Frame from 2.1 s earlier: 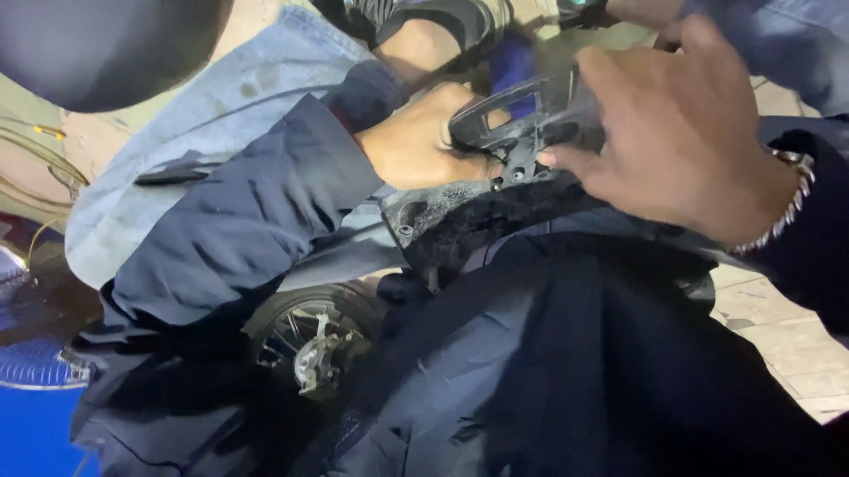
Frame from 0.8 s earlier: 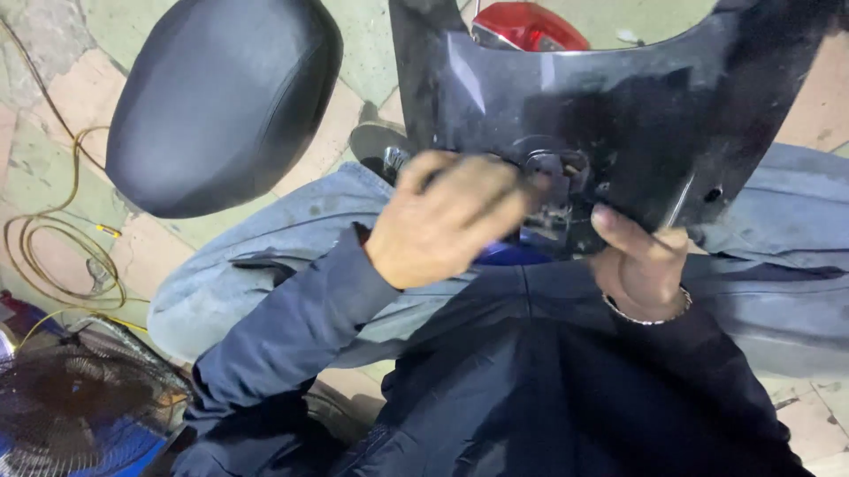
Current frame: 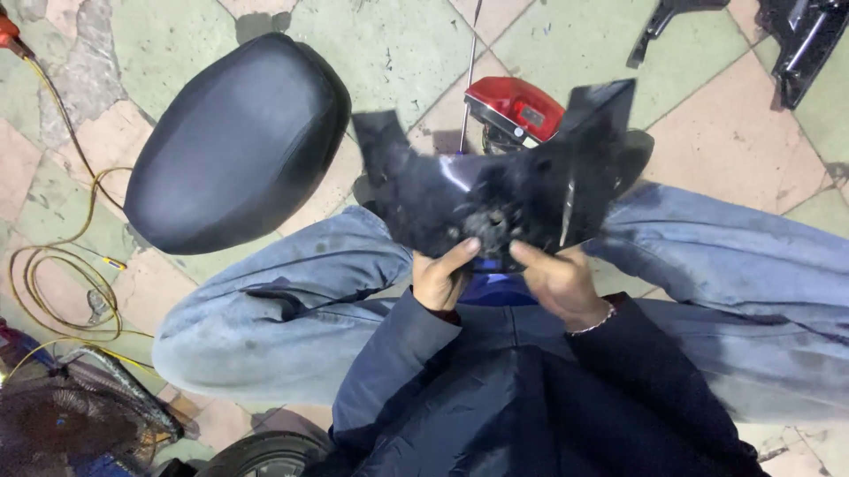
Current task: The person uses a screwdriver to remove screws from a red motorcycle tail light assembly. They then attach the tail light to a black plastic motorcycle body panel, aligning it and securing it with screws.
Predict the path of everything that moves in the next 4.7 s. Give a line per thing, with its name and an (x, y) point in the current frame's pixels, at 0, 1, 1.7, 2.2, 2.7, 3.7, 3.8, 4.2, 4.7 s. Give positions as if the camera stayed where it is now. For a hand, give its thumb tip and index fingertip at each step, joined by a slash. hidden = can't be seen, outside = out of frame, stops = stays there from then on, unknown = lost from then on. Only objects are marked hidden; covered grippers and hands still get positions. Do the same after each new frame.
black plastic body panel: (496, 196) (347, 215) (94, 268) (173, 285) (166, 282) outside outside outside (40, 369)
yellow-handled screwdriver: hidden hidden hidden hidden hidden (140, 194) (164, 215) (224, 272) (216, 300)
left hand: (480, 242)/(459, 212) (329, 279)/(305, 242) (107, 286)/(129, 284) (188, 296)/(184, 303) (186, 296)/(171, 301) outside outside (63, 408)/(10, 400) (96, 392)/(38, 388)
right hand: (522, 250)/(516, 216) (433, 202)/(418, 182) (200, 181)/(207, 168) unknown

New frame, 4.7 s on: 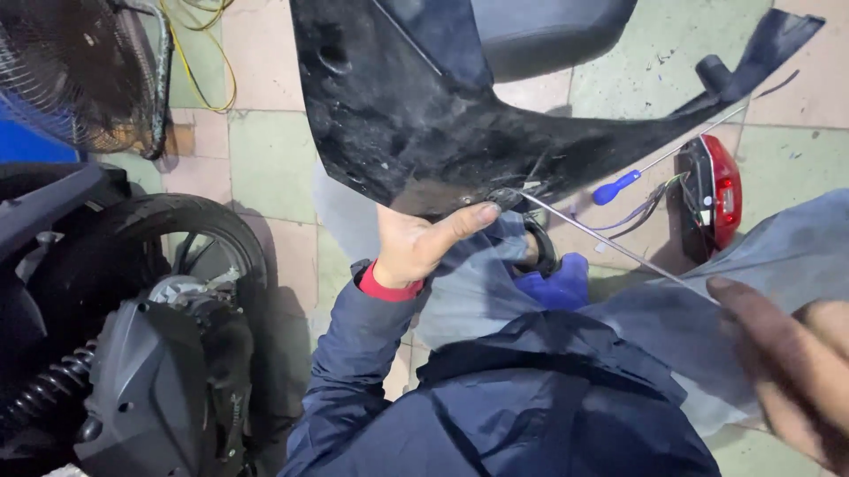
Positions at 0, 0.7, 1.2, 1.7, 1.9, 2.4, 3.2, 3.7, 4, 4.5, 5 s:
black plastic body panel: (484, 146) (437, 130) (405, 103) (526, 143) (526, 148) (538, 157) (527, 157) (545, 162) (565, 176) (551, 161) (573, 158)
yellow-handled screwdriver: (696, 291) (583, 294) (596, 325) (590, 142) (593, 150) (604, 162) (588, 169) (556, 193) (703, 156) (620, 192) (631, 165)
left hand: (488, 216)/(463, 157) (472, 181)/(461, 173) (451, 163)/(421, 127) (513, 204)/(504, 170) (517, 204)/(508, 173) (509, 212)/(519, 177) (510, 202)/(508, 189) (521, 212)/(516, 199) (517, 211)/(520, 185) (514, 201)/(513, 179) (530, 212)/(519, 147)
right hand: (738, 344)/(712, 292) (598, 330)/(594, 279) (587, 323)/(596, 287) (564, 194)/(600, 94) (565, 200)/(614, 104) (583, 192)/(613, 112) (562, 187)/(575, 95) (574, 188)/(572, 174) (660, 120)/(659, 108) (588, 164)/(600, 160) (609, 171)/(638, 187)

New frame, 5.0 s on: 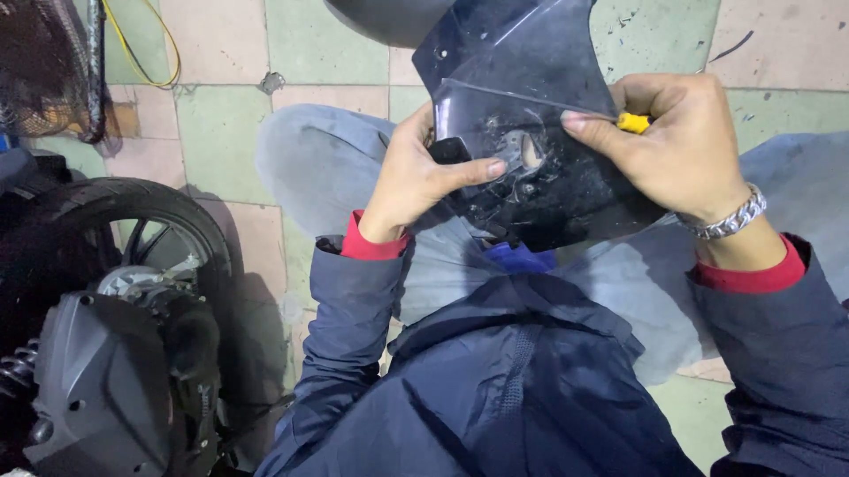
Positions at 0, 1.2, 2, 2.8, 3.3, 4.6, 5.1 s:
black plastic body panel: (537, 113) (565, 66) (613, 64) (670, 88) (663, 89) (576, 64) (611, 12)
yellow-handled screwdriver: (597, 115) (626, 101) (653, 140) (747, 170) (740, 169) (711, 118) (752, 134)
left hand: (497, 175)/(479, 105) (503, 116)/(485, 91) (535, 126)/(477, 72) (568, 170)/(525, 98) (568, 154)/(516, 83) (520, 160)/(521, 156) (494, 176)/(485, 161)
right hand: (575, 123)/(606, 138) (596, 87)/(622, 122) (604, 120)/(623, 101) (641, 153)/(705, 108) (632, 152)/(703, 97) (676, 117)/(654, 107) (653, 126)/(664, 112)

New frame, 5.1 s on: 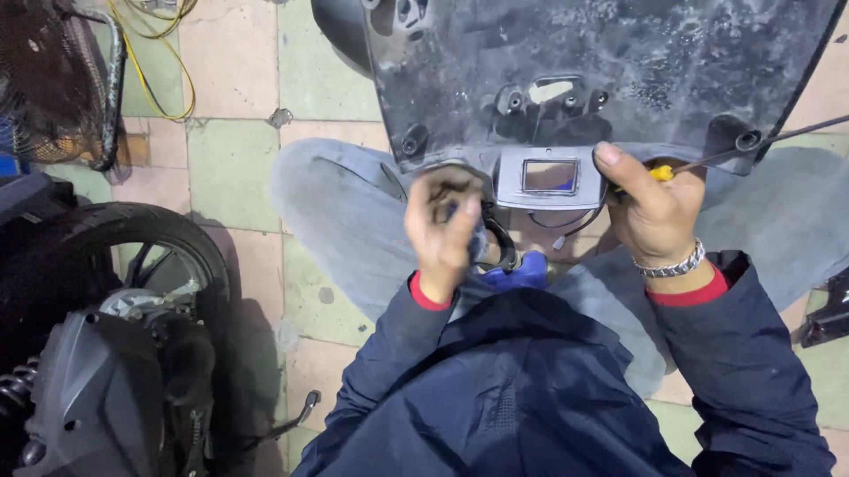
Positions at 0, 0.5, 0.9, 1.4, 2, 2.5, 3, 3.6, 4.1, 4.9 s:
black plastic body panel: (570, 60) (562, 79) (562, 72) (495, 59) (705, 108) outside outside (824, 310) outside (778, 228)
yellow-handled screwdriver: (696, 163) (695, 180) (693, 176) (621, 165) (623, 187) (569, 183) (569, 183) (569, 183) (569, 183) hidden
left hand: (473, 201)/(465, 188) (518, 159)/(525, 170) (523, 152)/(525, 157) (491, 120)/(472, 113) (694, 163)/(644, 141) (800, 258)/(784, 225) (820, 288)/(799, 241) (806, 107)/(807, 87) outside (810, 240)/(834, 222)
right hand: (614, 156)/(623, 144) (610, 176)/(614, 177) (606, 169)/(612, 160) (571, 126)/(585, 126) (614, 168)/(629, 173) outside (814, 317)/(831, 314) (752, 329)/(774, 341) (790, 340)/(815, 344) (794, 303)/(801, 321)

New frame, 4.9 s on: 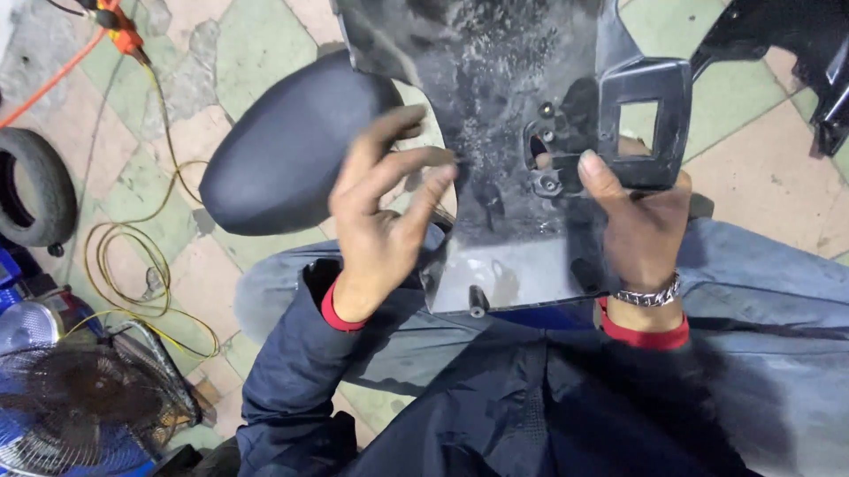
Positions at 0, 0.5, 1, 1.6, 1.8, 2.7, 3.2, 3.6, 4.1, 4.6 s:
black plastic body panel: (524, 139) (517, 140) (512, 140) (515, 143) (514, 145) (486, 185) (487, 190) (487, 191) (483, 198) (479, 204)
left hand: (455, 174)/(449, 159) (482, 191)/(476, 163) (488, 190)/(491, 175) (485, 192)/(484, 159) (489, 190)/(491, 165) (478, 200)/(495, 201) (486, 193)/(489, 191) (489, 198)/(480, 190) (487, 195)/(473, 192) (482, 198)/(481, 195)
right hand: (588, 166)/(602, 173) (570, 167)/(576, 157) (567, 170)/(575, 169) (570, 174)/(582, 161) (572, 175)/(581, 160) (535, 187)/(541, 198) (541, 185)/(550, 190) (540, 185)/(542, 183) (533, 189)/(535, 181) (524, 192)/(527, 184)

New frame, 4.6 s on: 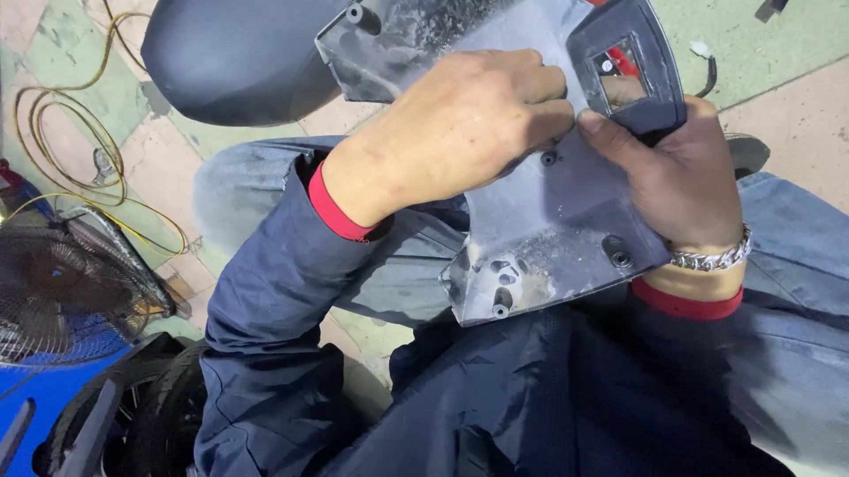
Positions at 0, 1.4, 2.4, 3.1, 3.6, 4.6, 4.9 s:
black plastic body panel: (524, 133) (575, 77) (563, 72) (609, 44) (613, 39) (579, 59) (585, 54)
left hand: (545, 129)/(544, 125) (570, 125)/(595, 101) (582, 121)/(598, 94) (582, 120)/(579, 104) (578, 123)/(572, 105) (550, 131)/(555, 98) (560, 121)/(551, 102)
right hand: (591, 123)/(595, 113) (604, 130)/(657, 61) (606, 125)/(649, 75) (612, 141)/(688, 86) (618, 131)/(685, 94) (640, 128)/(681, 64) (713, 167)/(771, 150)

